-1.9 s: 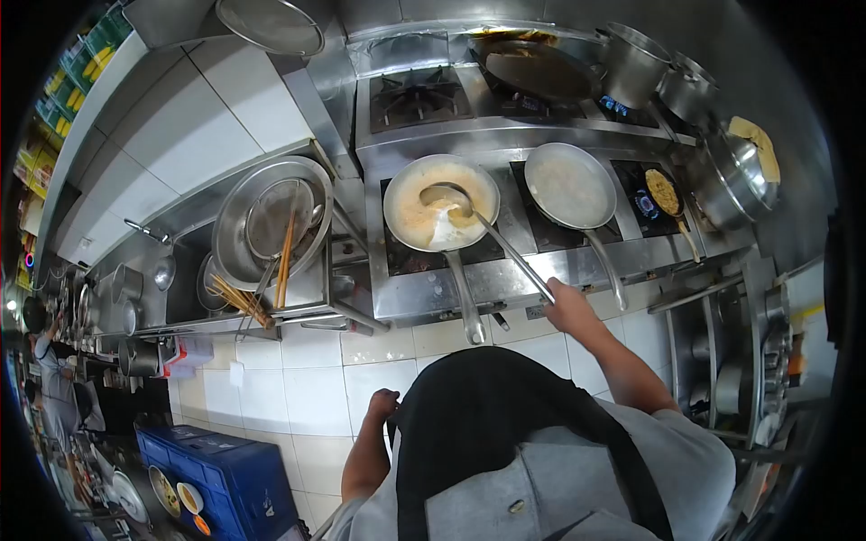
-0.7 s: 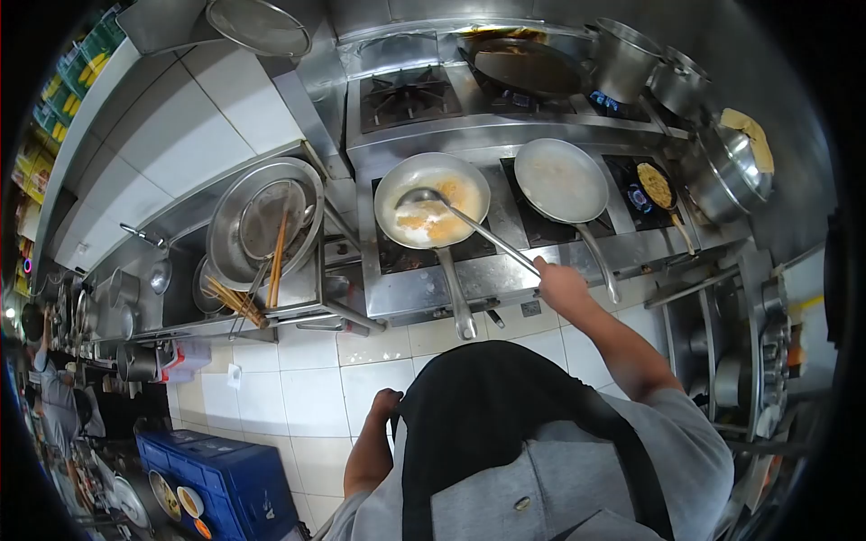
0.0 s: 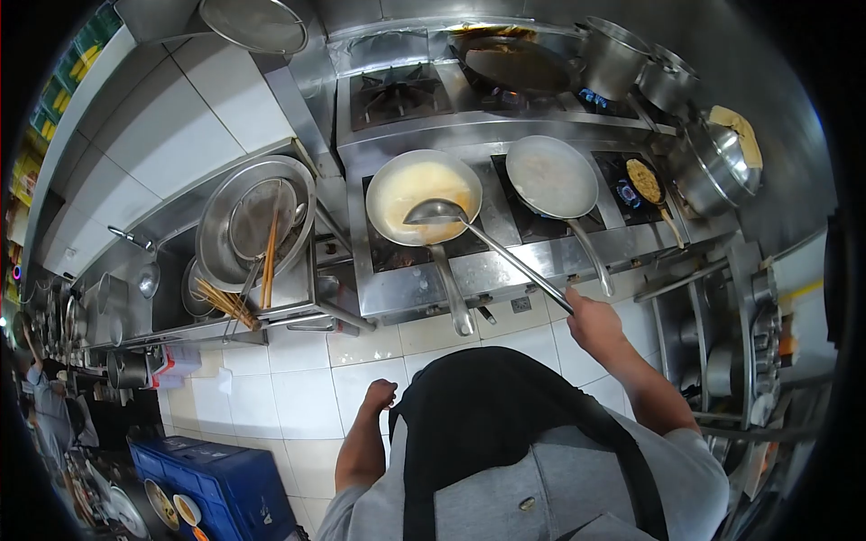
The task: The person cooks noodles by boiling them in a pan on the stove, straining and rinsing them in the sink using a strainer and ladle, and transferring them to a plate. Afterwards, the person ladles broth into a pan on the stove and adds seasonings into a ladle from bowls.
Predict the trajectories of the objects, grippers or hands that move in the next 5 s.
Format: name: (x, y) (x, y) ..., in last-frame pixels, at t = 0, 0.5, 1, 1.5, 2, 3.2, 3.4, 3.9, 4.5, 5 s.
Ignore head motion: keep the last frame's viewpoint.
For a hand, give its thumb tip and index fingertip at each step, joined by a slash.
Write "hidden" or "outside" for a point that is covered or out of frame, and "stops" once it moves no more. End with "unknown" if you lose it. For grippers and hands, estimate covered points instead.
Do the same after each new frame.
long steel ladle with wooden grip: (487, 239) (481, 239) (476, 205) (485, 188) (482, 238) (479, 248) (487, 244) (511, 201) (496, 219) (497, 223)
fine mesh strainer with wire handle: (253, 23) (253, 23) (253, 23) (253, 23) (253, 23) (253, 23) (253, 23) (253, 23) (258, 19) outside
left hand: (397, 387)/(395, 391) (392, 394)/(392, 397) (403, 380)/(404, 386) (431, 318)/(419, 316) (437, 310)/(427, 304) (407, 388)/(408, 397) (391, 406)/(390, 413) (310, 290)/(305, 282) unknown
right hand: (577, 315)/(575, 306) (570, 292)/(565, 283) (548, 247)/(543, 241) (548, 240)/(544, 232) (520, 284)/(528, 289) (524, 302)/(526, 302) (535, 317)/(536, 310) (530, 268)/(529, 265) (512, 280)/(519, 273) (507, 282)/(519, 274)

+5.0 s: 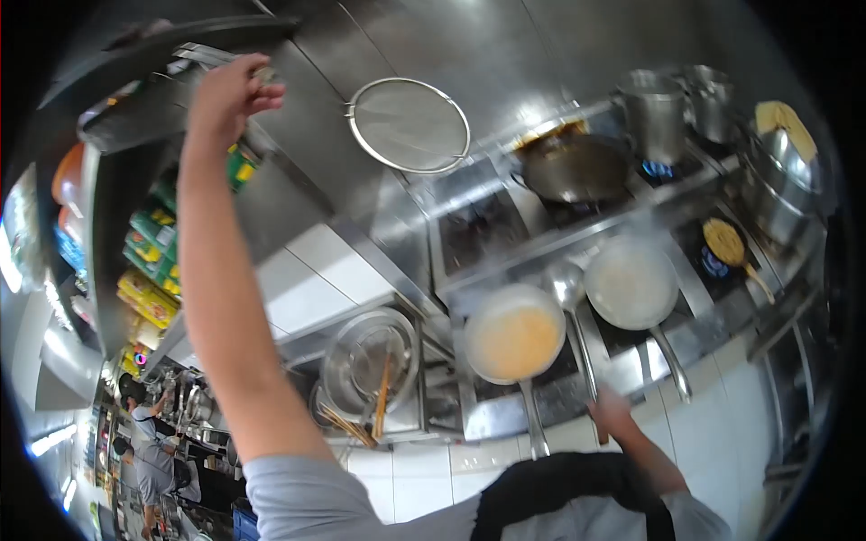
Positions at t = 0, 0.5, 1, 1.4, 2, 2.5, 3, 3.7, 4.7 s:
silver long-handled pan: (514, 335) (514, 335) (514, 335) (514, 334) (520, 331) (455, 333) (332, 365) (299, 362) (266, 348)
fine mesh strainer with wire handle: (409, 126) (509, 360) (371, 347) (365, 351) (371, 375) (276, 412) (302, 395) (299, 396) (304, 390)
left hand: (259, 58)/(267, 62) (392, 436)/(402, 420) (391, 466)/(383, 452) (404, 489)/(374, 457) (381, 501)/(388, 478) (290, 473)/(292, 463) (282, 457)/(286, 452) (280, 446)/(281, 442) (285, 446)/(287, 440)
right hand: (590, 403)/(602, 393) (424, 428)/(409, 434) (441, 458)/(450, 430) (524, 440)/(524, 436) (540, 437)/(544, 433) (470, 472)/(475, 459) (321, 473)/(327, 464) (299, 439)/(302, 435) (300, 431)/(302, 423)

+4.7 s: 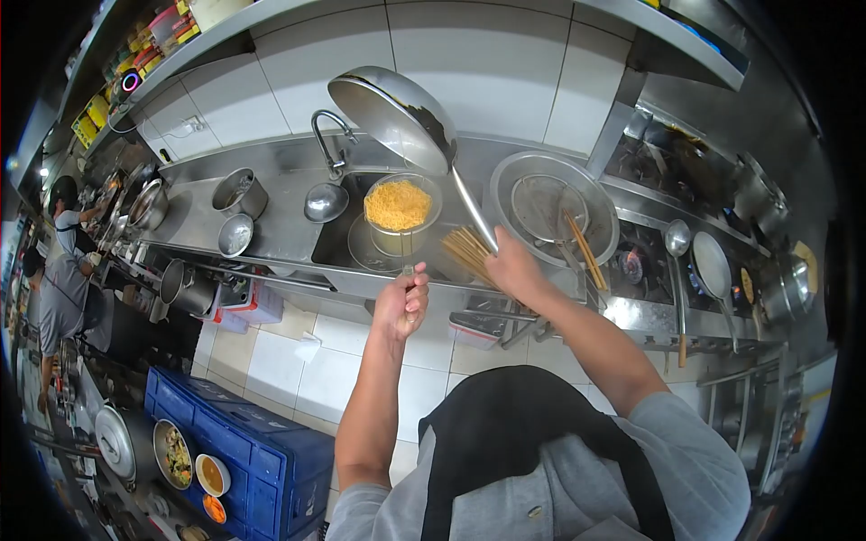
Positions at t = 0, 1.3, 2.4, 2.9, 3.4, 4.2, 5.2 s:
long steel ladle with wooden grip: (681, 284) (681, 284) (680, 289) (684, 270) (648, 226) (402, 185) (432, 235)
silver long-handled pan: (392, 123) (490, 101) (646, 241) stops
fine mesh strainer with wire handle: (402, 206) (417, 209) (454, 231) (430, 223) (379, 196) (346, 225) (365, 208)
left hand: (416, 276)/(422, 266) (419, 286)/(425, 272) (440, 302)/(452, 289) (436, 298)/(438, 287) (373, 275)/(380, 265) (335, 303)/(346, 294) (339, 272)/(349, 269)
right hand: (497, 254)/(498, 242) (585, 282)/(579, 266) (679, 316)/(679, 318) (685, 308)/(685, 310) (650, 313)/(650, 300) (448, 219)/(446, 208) (430, 299)/(436, 290)

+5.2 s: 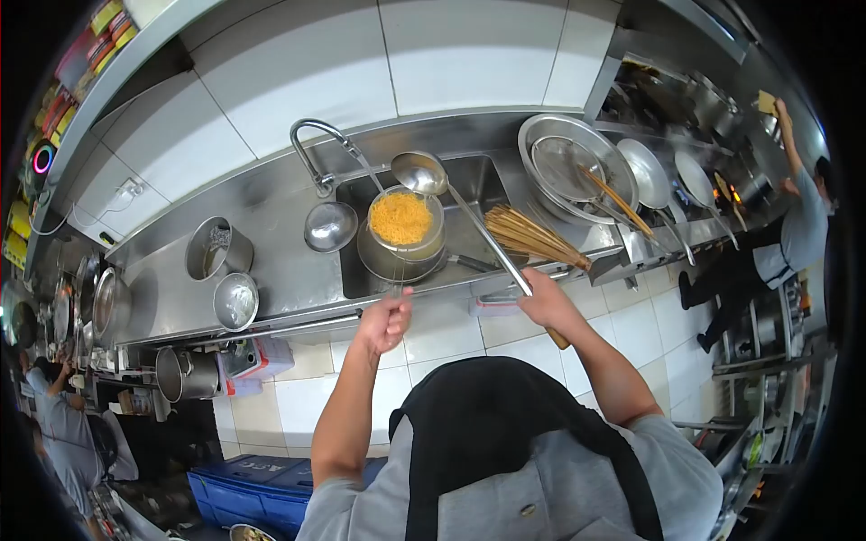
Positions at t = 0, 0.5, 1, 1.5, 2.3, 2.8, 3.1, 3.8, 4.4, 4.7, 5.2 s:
long steel ladle with wooden grip: (476, 226) (485, 220) (491, 239) (491, 244) (482, 240) (480, 237) (489, 254) (488, 237) (481, 244) (487, 236) (485, 231)
fine mesh strainer with wire handle: (405, 219) (420, 207) (443, 185) (451, 183) (416, 222) (390, 222) (396, 217) (417, 220) (442, 202) (442, 196) (446, 206)
left hand: (401, 302)/(410, 293) (421, 281)/(429, 274) (439, 278)/(447, 268) (446, 283)/(455, 272) (422, 301)/(427, 291) (405, 300)/(410, 288) (412, 301)/(419, 289) (428, 292)/(433, 282) (440, 283)/(447, 271) (444, 286)/(453, 275) (444, 289)/(452, 278)
right hand: (523, 295)/(524, 284) (546, 311)/(546, 300) (552, 322)/(549, 308) (549, 329)/(548, 315) (528, 322)/(519, 304) (516, 301)/(517, 294) (506, 298)/(505, 295) (529, 321)/(527, 309) (545, 335)/(545, 315) (548, 333)/(549, 314) (544, 338)/(550, 323)

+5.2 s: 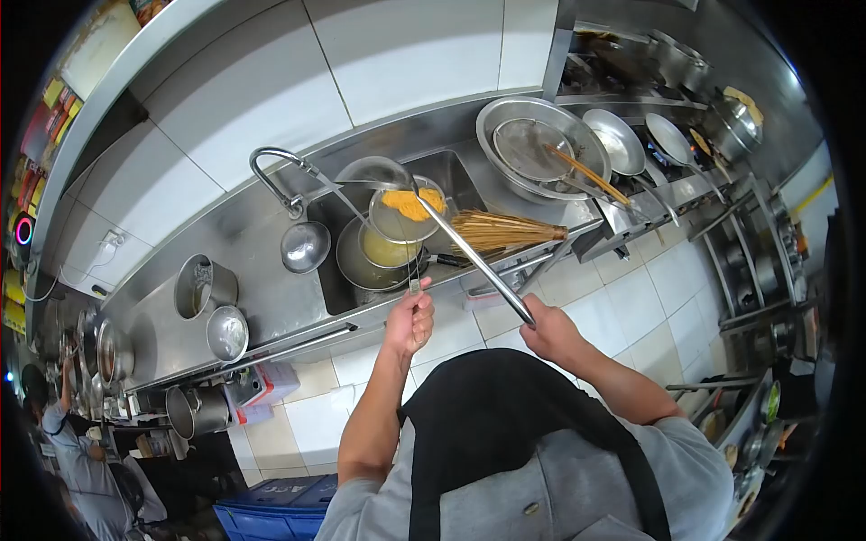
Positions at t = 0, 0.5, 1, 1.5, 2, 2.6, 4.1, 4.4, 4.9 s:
long steel ladle with wooden grip: (447, 230) (441, 242) (436, 244) (445, 226) (456, 232) (444, 244) (422, 233) (415, 240) (422, 235)
fine mesh strainer with wire handle: (409, 210) (398, 216) (363, 239) (372, 224) (356, 225) (346, 229) (356, 232) (356, 232) (365, 234)
left hand: (419, 293)/(426, 280) (413, 297)/(420, 286) (390, 311)/(394, 301) (392, 299)/(397, 287) (383, 301)/(386, 287) (370, 303)/(372, 291) (379, 308)/(384, 297) (379, 300)/(384, 289) (385, 302)/(390, 292)
right hand: (526, 329)/(530, 312) (524, 332)/(526, 318) (482, 308)/(487, 304) (482, 301)/(488, 291) (502, 304)/(497, 298) (500, 313)/(488, 298) (468, 285)/(468, 272) (461, 291)/(465, 284) (470, 282)/(471, 273)

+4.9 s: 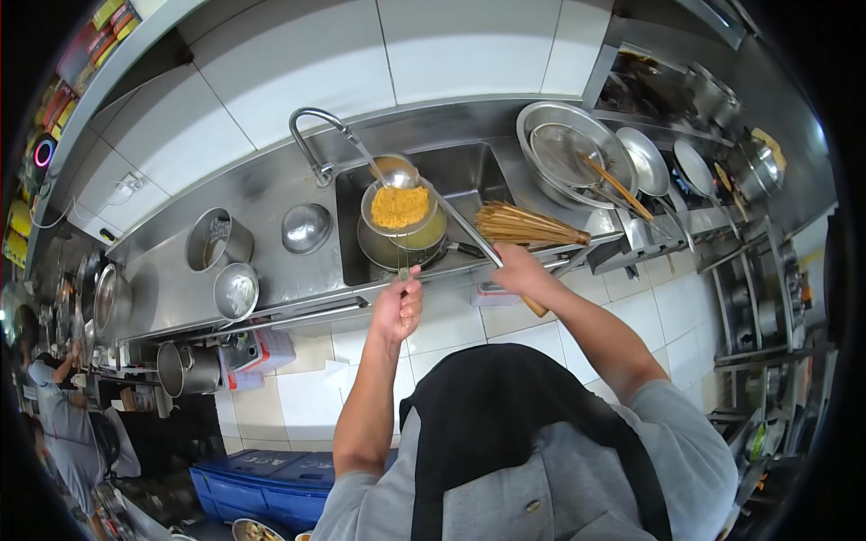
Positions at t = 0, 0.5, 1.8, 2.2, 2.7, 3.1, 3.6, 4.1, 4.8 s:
long steel ladle with wooden grip: (456, 216) (482, 225) (493, 232) (496, 233) (491, 238) (493, 232) (488, 228) (491, 228) (493, 211)
fine mesh strainer with wire handle: (399, 207) (440, 152) (451, 168) (455, 165) (457, 170) (454, 171) (446, 185) (446, 183) (442, 173)
left hand: (408, 277)/(415, 268) (441, 258)/(448, 250) (454, 271)/(460, 261) stops
right hand: (496, 269)/(498, 261) (549, 317)/(550, 303) (550, 325)/(554, 314) (550, 325)/(554, 313) (547, 330)/(551, 320) (545, 324)/(550, 314) (544, 324)/(548, 314) (545, 324)/(549, 314) (547, 316)/(552, 304)

